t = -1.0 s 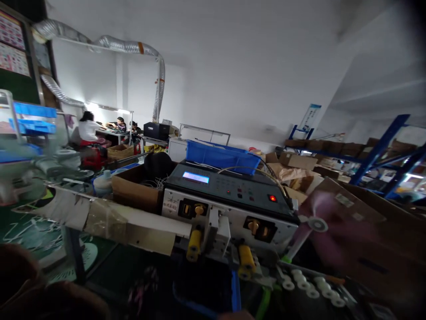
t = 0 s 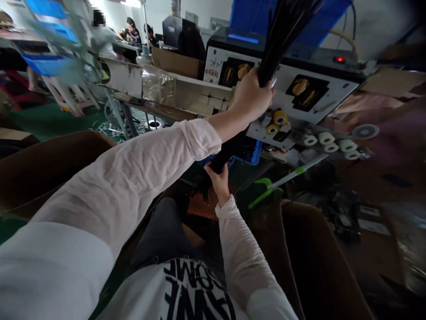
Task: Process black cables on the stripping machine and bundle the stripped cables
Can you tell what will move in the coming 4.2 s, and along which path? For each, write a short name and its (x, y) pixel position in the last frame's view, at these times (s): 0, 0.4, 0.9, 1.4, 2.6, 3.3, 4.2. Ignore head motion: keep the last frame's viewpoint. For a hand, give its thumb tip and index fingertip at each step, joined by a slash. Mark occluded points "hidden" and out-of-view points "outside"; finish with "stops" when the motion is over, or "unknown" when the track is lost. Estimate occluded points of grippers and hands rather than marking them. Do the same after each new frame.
bundle of black cables: (238, 132) (256, 142) (259, 149) (233, 153) (173, 237) (184, 219) (186, 216)
left hand: (268, 84)/(271, 82) (288, 97)/(292, 94) (288, 105)/(291, 102) (255, 125)/(254, 124) (157, 204)/(160, 203) (213, 201)/(211, 202) (213, 199)/(208, 200)
right hand: (206, 166)/(212, 160) (208, 185)/(210, 184) (217, 187)/(217, 188) (220, 189)/(220, 189) (226, 219)/(223, 221) (227, 182)/(230, 165) (215, 181)/(219, 166)

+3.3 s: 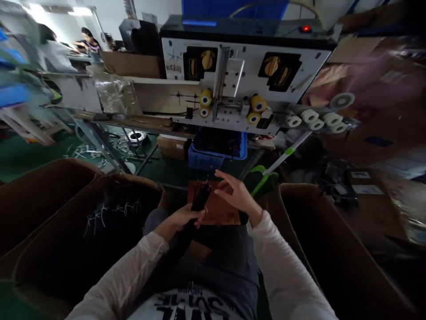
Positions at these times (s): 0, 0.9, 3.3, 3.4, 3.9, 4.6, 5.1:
bundle of black cables: (178, 244) (180, 239) (151, 238) (166, 197) (221, 150) (232, 146) (206, 151)
left hand: (207, 213)/(206, 213) (206, 211)/(203, 212) (178, 181)/(178, 185) (189, 140)/(189, 144) (255, 65)/(248, 68) (257, 77)/(250, 82) (207, 113)/(204, 117)
right hand: (218, 188)/(217, 168) (205, 190)/(206, 171) (153, 219)/(157, 198) (152, 212)/(159, 196) (191, 195)/(192, 190) (216, 194)/(216, 192) (224, 190)/(223, 190)

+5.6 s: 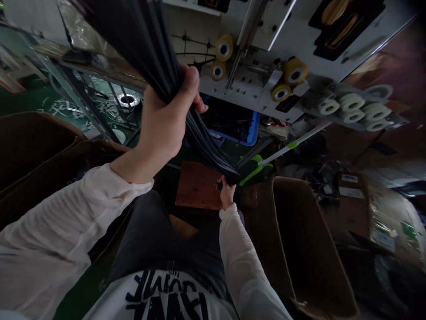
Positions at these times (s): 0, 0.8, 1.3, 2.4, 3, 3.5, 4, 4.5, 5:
bundle of black cables: (193, 124) (162, 157) (162, 154) (156, 239) (170, 234) (153, 221) (200, 141) (231, 125) (229, 120)
left hand: (199, 73)/(195, 79) (154, 119)/(153, 124) (144, 120)/(139, 125) unknown
right hand: (222, 177)/(222, 180) (220, 182)/(220, 177) (219, 181)/(218, 183) (215, 210)/(216, 210) (216, 187)/(212, 177) (154, 195)/(167, 172) (168, 180)/(169, 177) (200, 179)/(199, 176) (216, 176)/(215, 176)

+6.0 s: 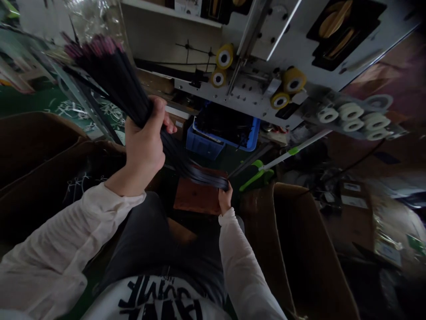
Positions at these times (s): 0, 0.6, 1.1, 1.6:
bundle of black cables: (170, 149) (170, 151) (134, 173) (144, 266)
left hand: (168, 102)/(167, 108) (162, 110)/(160, 116) (80, 133)/(81, 139) (98, 235)/(103, 223)

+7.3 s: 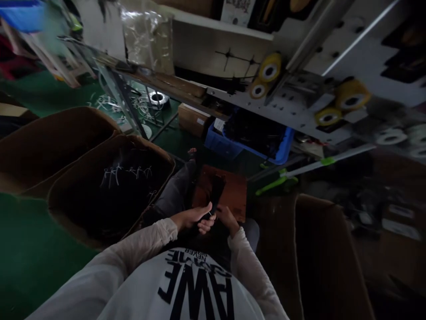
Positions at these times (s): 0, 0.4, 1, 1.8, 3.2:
bundle of black cables: (205, 222) (212, 225) (210, 224) (212, 221) (213, 216)
white twist tie: hidden hidden (211, 196) (227, 199) hidden
left hand: (214, 205)/(210, 220) (221, 224)/(216, 224) (213, 207)/(216, 207) (214, 208)/(212, 212) (211, 208)/(216, 206)

